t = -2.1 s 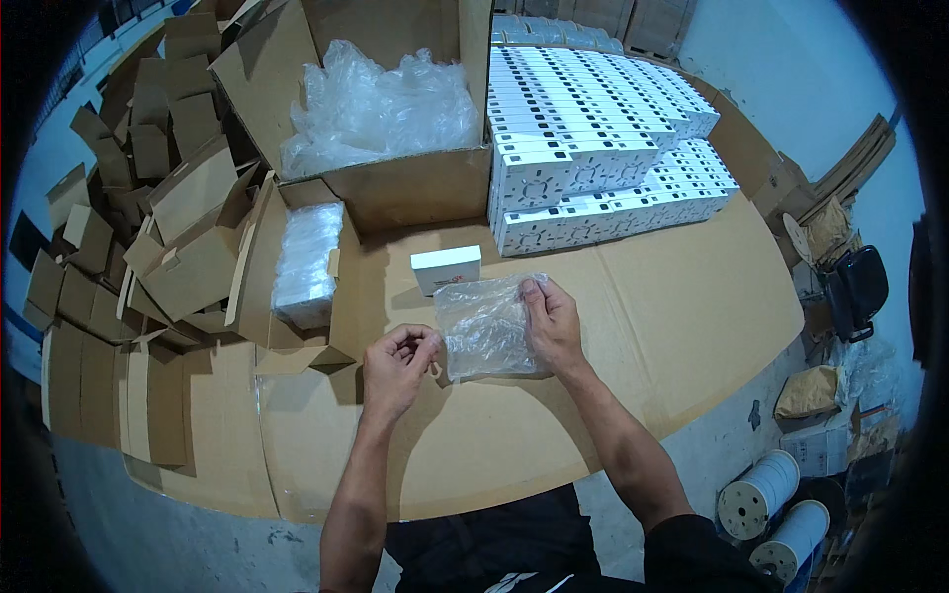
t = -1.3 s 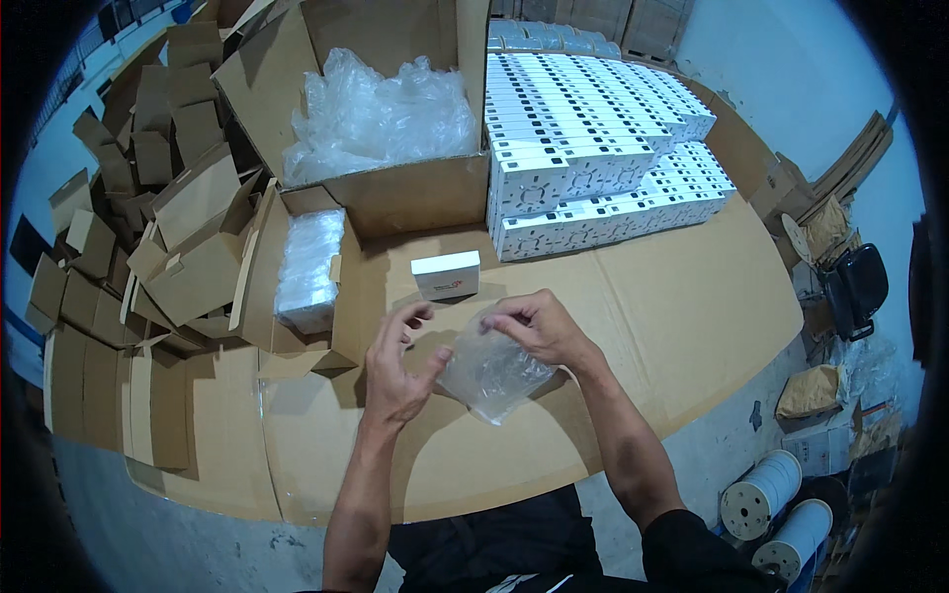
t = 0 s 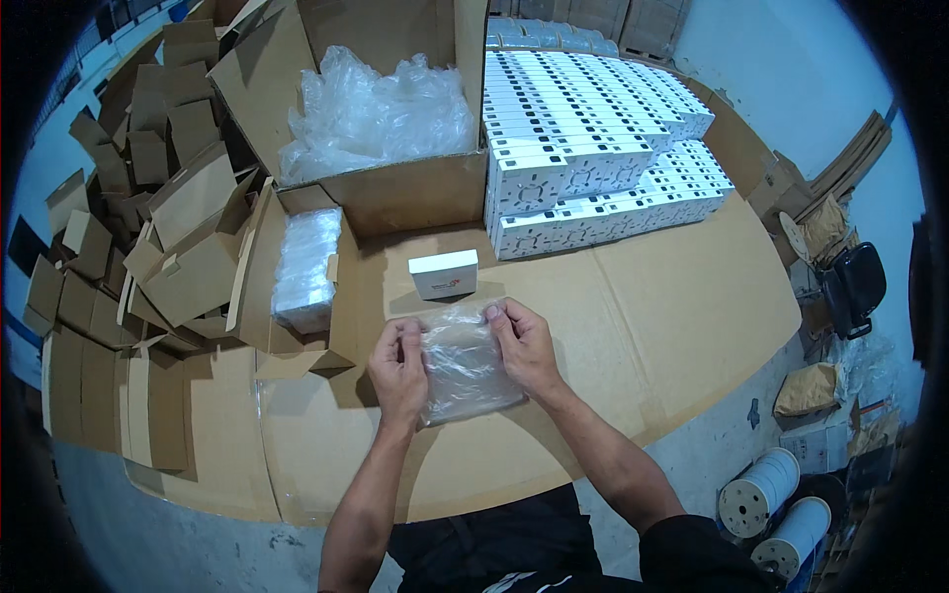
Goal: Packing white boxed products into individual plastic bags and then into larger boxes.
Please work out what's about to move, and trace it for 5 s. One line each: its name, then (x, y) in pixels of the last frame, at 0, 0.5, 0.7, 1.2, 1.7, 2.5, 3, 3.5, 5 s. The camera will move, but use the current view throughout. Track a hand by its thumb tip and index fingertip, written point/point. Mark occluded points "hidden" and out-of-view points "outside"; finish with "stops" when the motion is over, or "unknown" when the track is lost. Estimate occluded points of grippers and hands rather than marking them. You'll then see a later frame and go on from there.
clear plastic bag: (463, 363) (455, 355) (459, 348) (463, 344) (460, 341) (454, 346) (451, 343) (456, 349) (457, 331)
left hand: (409, 323)/(423, 332) (423, 328)/(415, 320) (463, 363)/(442, 332) (467, 367)/(449, 340) (465, 362)/(448, 339) (464, 360)/(448, 331) (460, 357)/(439, 330) (475, 372)/(448, 328) (461, 371)/(430, 318)
right hand: (492, 304)/(481, 324) (487, 307)/(483, 324) (498, 301)/(490, 315) (483, 312)/(480, 282) (485, 318)/(481, 289) (465, 336)/(465, 318) (461, 346)/(455, 323) (465, 358)/(461, 334) (476, 280)/(474, 248)

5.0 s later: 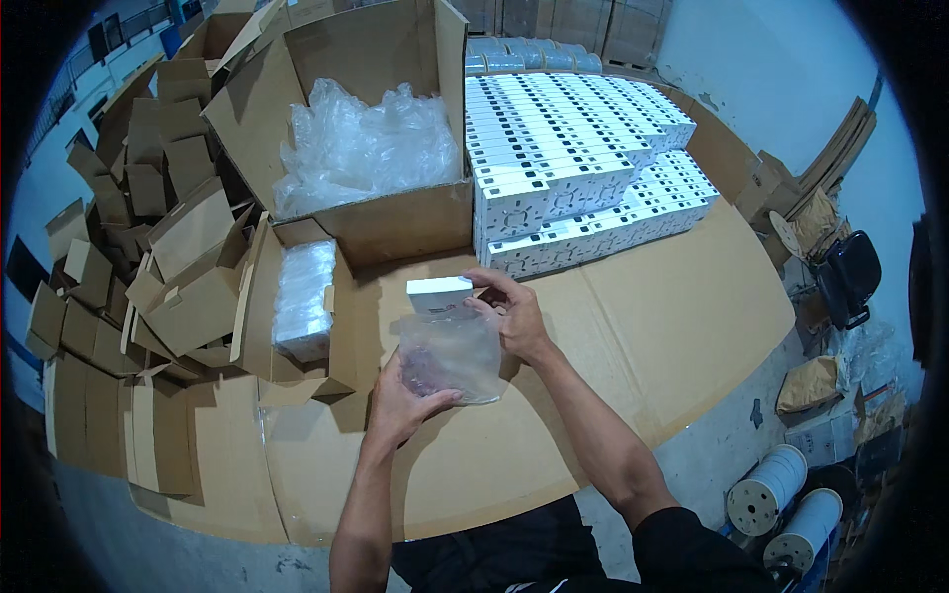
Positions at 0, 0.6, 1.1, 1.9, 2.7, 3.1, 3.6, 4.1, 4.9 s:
clear plastic bag: (452, 354) (431, 361) (434, 366) (444, 365) (439, 370) (439, 346) (432, 331) stops
small white box with red logo: (440, 295) (446, 277) (445, 310) (444, 352) (440, 372) (442, 352) (434, 335) stops
left hand: (458, 393)/(426, 344) (441, 397)/(417, 355) (442, 392)/(416, 351) (430, 357)/(426, 347) (397, 346)/(404, 340) (392, 324)/(407, 326) (382, 319)/(400, 307) (429, 336)/(420, 314) (416, 328)/(413, 326)
right hand: (469, 305)/(466, 274) (481, 292)/(495, 280) (480, 301)/(487, 290) (469, 320)/(470, 317) (464, 349)/(459, 336) (471, 311)/(462, 315) (464, 329)/(458, 293) (461, 332)/(453, 303) (462, 318)/(465, 318)

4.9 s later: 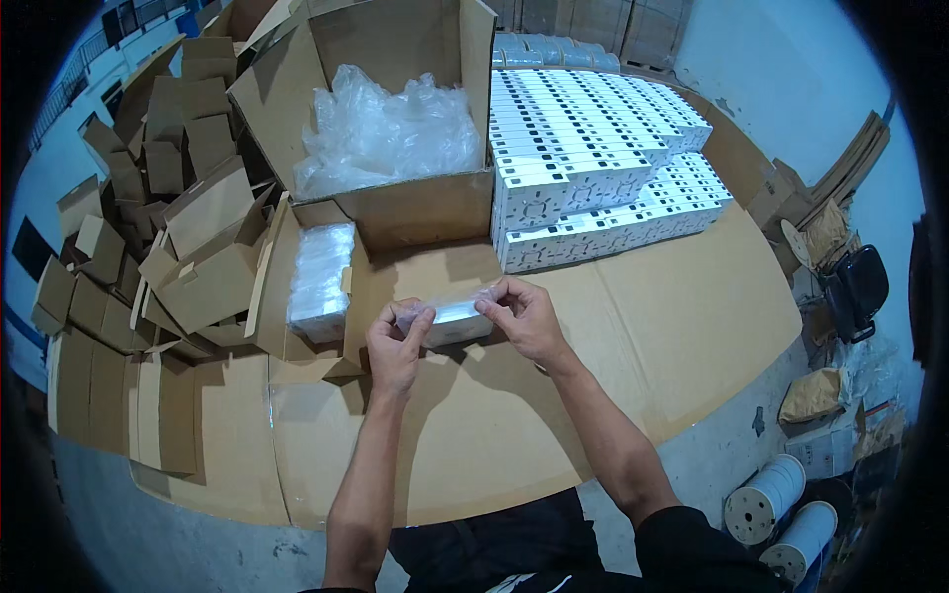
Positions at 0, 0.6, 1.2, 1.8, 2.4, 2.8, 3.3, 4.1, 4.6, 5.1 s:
clear plastic bag: (451, 317) (455, 317) (450, 319) (451, 320) (460, 320) (461, 321) (457, 323) (466, 304) (438, 250) (328, 284)
small white box with red logo: (455, 322) (456, 323) (453, 324) (455, 322) (462, 320) (461, 321) (457, 323) (466, 304) (442, 254) (334, 285)
left hand: (431, 313)/(427, 311) (426, 308)/(419, 310) (423, 308)/(418, 310) (430, 328)/(415, 322) (458, 331)/(453, 320) (455, 331)/(446, 313) (453, 329)/(440, 302) (450, 335)/(430, 306) (481, 384)/(447, 341) (468, 417)/(433, 374)
right hand: (477, 305)/(480, 305) (511, 296)/(504, 272) (488, 319)/(478, 267) (479, 327)/(468, 296) (479, 328)/(469, 294) (479, 328)/(469, 297) (478, 326)/(467, 302) (486, 310)/(486, 288) (480, 265)/(478, 248) (383, 288)/(374, 271)

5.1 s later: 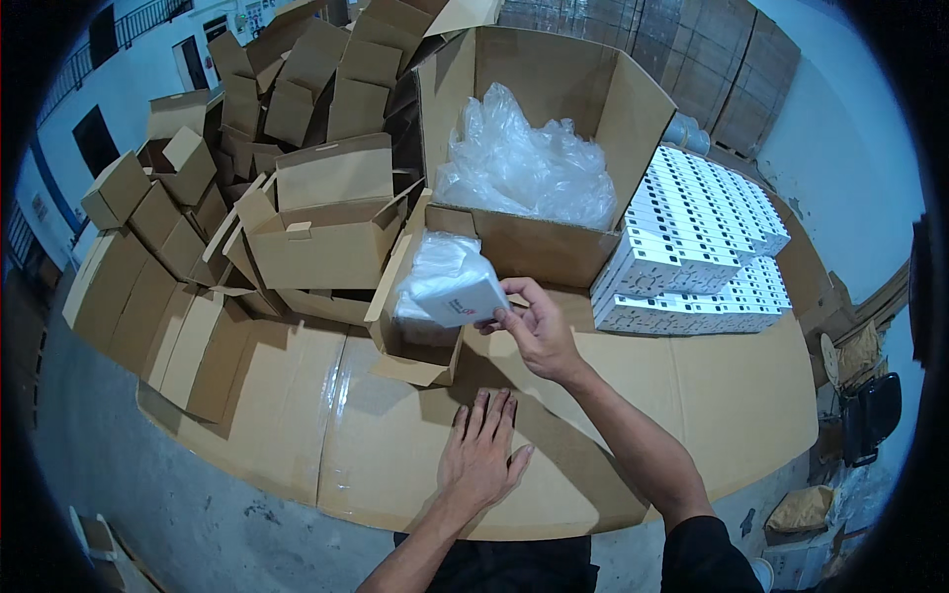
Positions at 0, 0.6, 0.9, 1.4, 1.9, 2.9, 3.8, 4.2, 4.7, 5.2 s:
clear plastic bag: (455, 292) (425, 313) (425, 323) (421, 335) stops
small white box with red logo: (461, 295) (429, 317) (426, 326) (422, 338) stops
small white box with red logo: hidden hidden hidden hidden hidden hidden (748, 266) (766, 292) (618, 349) (560, 318)
left hand: (529, 448)/(509, 401) (529, 446)/(507, 399) (530, 446)/(508, 400) (528, 447)/(507, 406) (518, 440)/(497, 400) (525, 333)/(524, 322) (527, 336)/(528, 324) (536, 341)/(536, 320) (548, 341)/(547, 332) (531, 325)/(531, 312)
right hand: (498, 311)/(493, 292) (463, 321)/(459, 300) (464, 330)/(456, 312) (453, 333)/(445, 319) (450, 349)/(452, 322) (752, 289)/(750, 281) (752, 268)/(754, 252) (768, 301)/(774, 285) (625, 355)/(633, 334) (571, 347)/(571, 329)

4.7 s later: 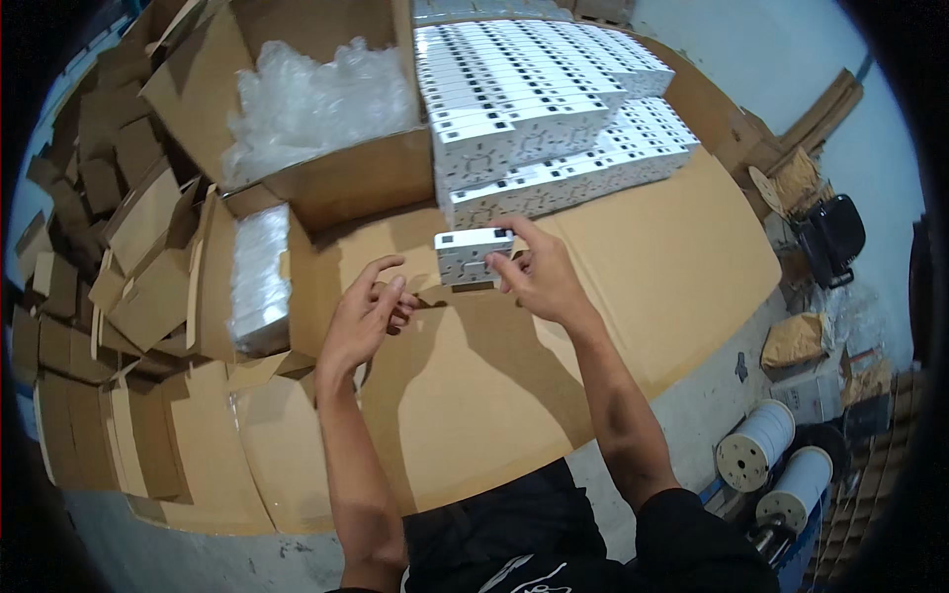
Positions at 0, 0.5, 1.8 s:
small white box with red logo: (473, 256) (397, 248) (399, 255)
left hand: (398, 277)/(401, 266) (377, 267)/(377, 253) (346, 247)/(336, 232)
right hand: (495, 257)/(495, 231) (431, 272)/(422, 253) (471, 301)/(468, 269)

